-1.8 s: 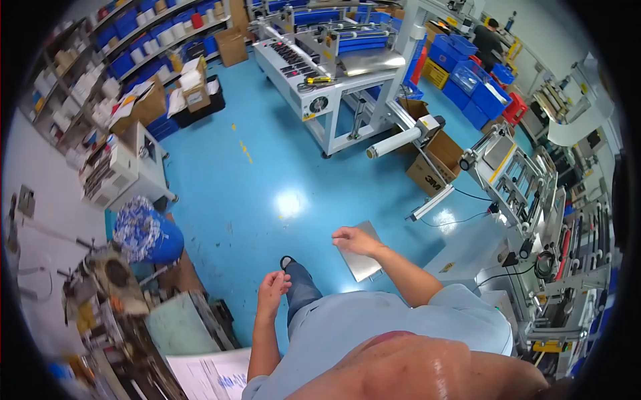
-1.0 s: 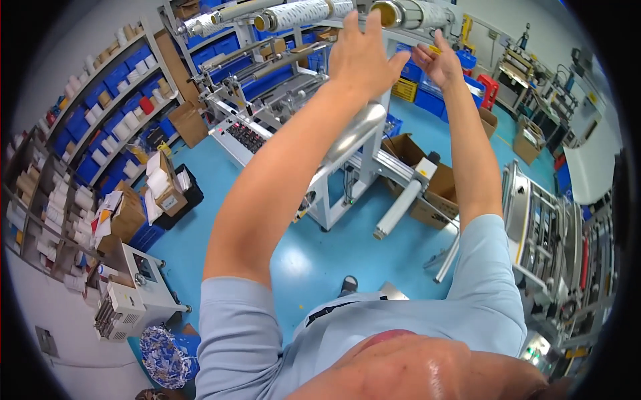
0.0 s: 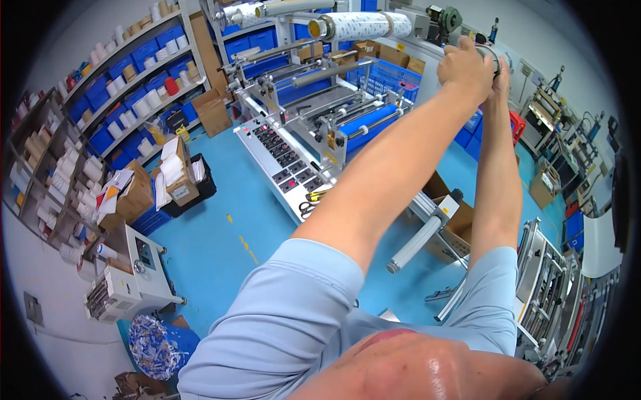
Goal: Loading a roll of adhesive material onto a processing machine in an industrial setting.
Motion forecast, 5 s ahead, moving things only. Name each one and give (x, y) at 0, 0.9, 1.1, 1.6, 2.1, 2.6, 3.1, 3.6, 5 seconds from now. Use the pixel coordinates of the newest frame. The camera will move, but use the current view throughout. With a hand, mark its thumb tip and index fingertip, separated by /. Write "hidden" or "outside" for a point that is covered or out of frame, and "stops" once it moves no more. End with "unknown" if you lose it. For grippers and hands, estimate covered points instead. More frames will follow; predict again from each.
thin white roll with blue logos: (485, 60) (381, 285) (391, 375) outside outside hidden hidden hidden hidden
left hand: (488, 61)/(458, 49) (337, 291)/(349, 253) (354, 362)/(373, 352) outside outside unknown
right hand: (499, 55)/(484, 48) (351, 317)/(364, 271) (343, 392)/(390, 357) outside outside unknown

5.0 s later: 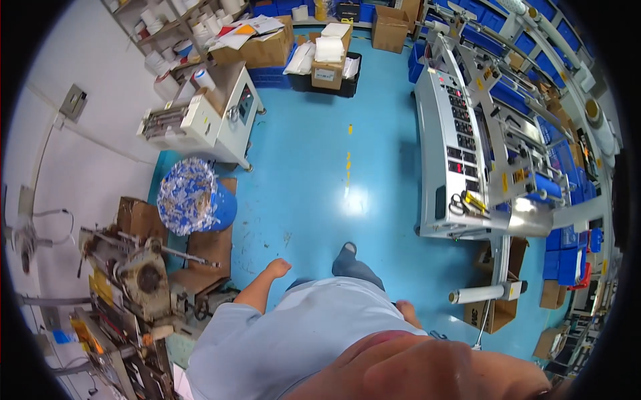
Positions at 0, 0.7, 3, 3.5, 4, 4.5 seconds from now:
left hand: (291, 268)/(287, 267) (314, 130)/(309, 136) (331, 28)/(332, 32) (278, 3)/(278, 7) (237, 0)/(236, 5) (174, 7)/(169, 9)
right hand: (397, 302)/(394, 302) (420, 153)/(419, 155) (354, 5)/(355, 5) outside outside (264, 4)/(264, 5)

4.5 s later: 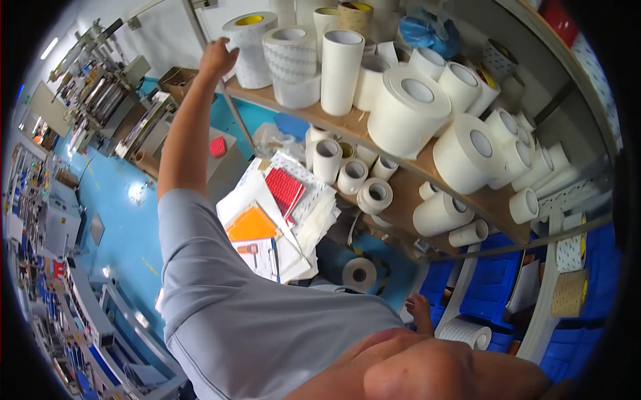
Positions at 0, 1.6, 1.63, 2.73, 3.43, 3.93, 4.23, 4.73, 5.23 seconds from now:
large white 3M adhesive roll with grey logos: (251, 49) (255, 242) (263, 255) outside outside outside (118, 375) (86, 320) (61, 267)
left hand: (236, 48)/(225, 41) (216, 289)/(216, 266) (225, 304)/(226, 280) outside outside outside (111, 385)/(114, 377) (79, 331)/(84, 324) (49, 276)/(52, 274)
right hand: (414, 294)/(412, 294) (380, 254)/(375, 247) (375, 255)/(368, 247) outside outside (139, 393)/(145, 395) (114, 367)/(115, 360) (79, 306)/(83, 305) (64, 246)/(66, 249)

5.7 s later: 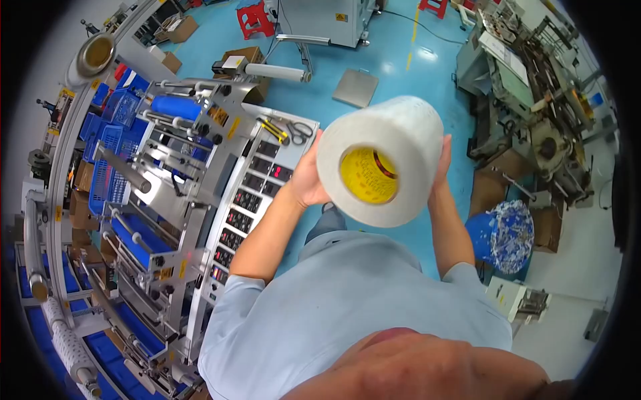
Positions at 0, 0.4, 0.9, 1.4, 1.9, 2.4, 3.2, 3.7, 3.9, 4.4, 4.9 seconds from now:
large white 3M adhesive roll with grey logos: (383, 160) (361, 62) outside outside outside outside outside outside outside outside hidden
left hand: (317, 130)/(360, 139) (313, 72)/(352, 70) outside outside outside outside (313, 39)/(309, 39) (316, 209)/(319, 209) (320, 260)/(321, 258) (300, 337)/(301, 335) (361, 355)/(363, 352)
right hand: (449, 134)/(416, 120) (397, 18)/(378, 18) outside unknown

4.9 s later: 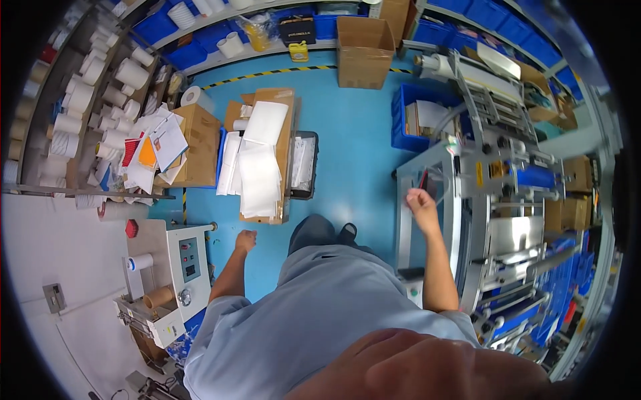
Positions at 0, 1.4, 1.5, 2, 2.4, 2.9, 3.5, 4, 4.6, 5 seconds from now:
left hand: (259, 233)/(259, 234) (294, 80)/(295, 87) (296, 77)/(297, 86) (276, 81)/(279, 85) (228, 80)/(229, 87) (227, 86)/(231, 91) (122, 89)/(121, 96) (84, 83)/(82, 95) (84, 86)/(85, 93) (83, 88)/(83, 93)
right hand: (409, 197)/(408, 193) (391, 45)/(389, 48) (380, 37)/(379, 40) (351, 38)/(352, 40) (291, 20)/(291, 21) (249, 26)/(250, 27) (166, 49)/(166, 50) (137, 66)/(133, 65) (138, 72)/(133, 70) (137, 72)/(133, 70)

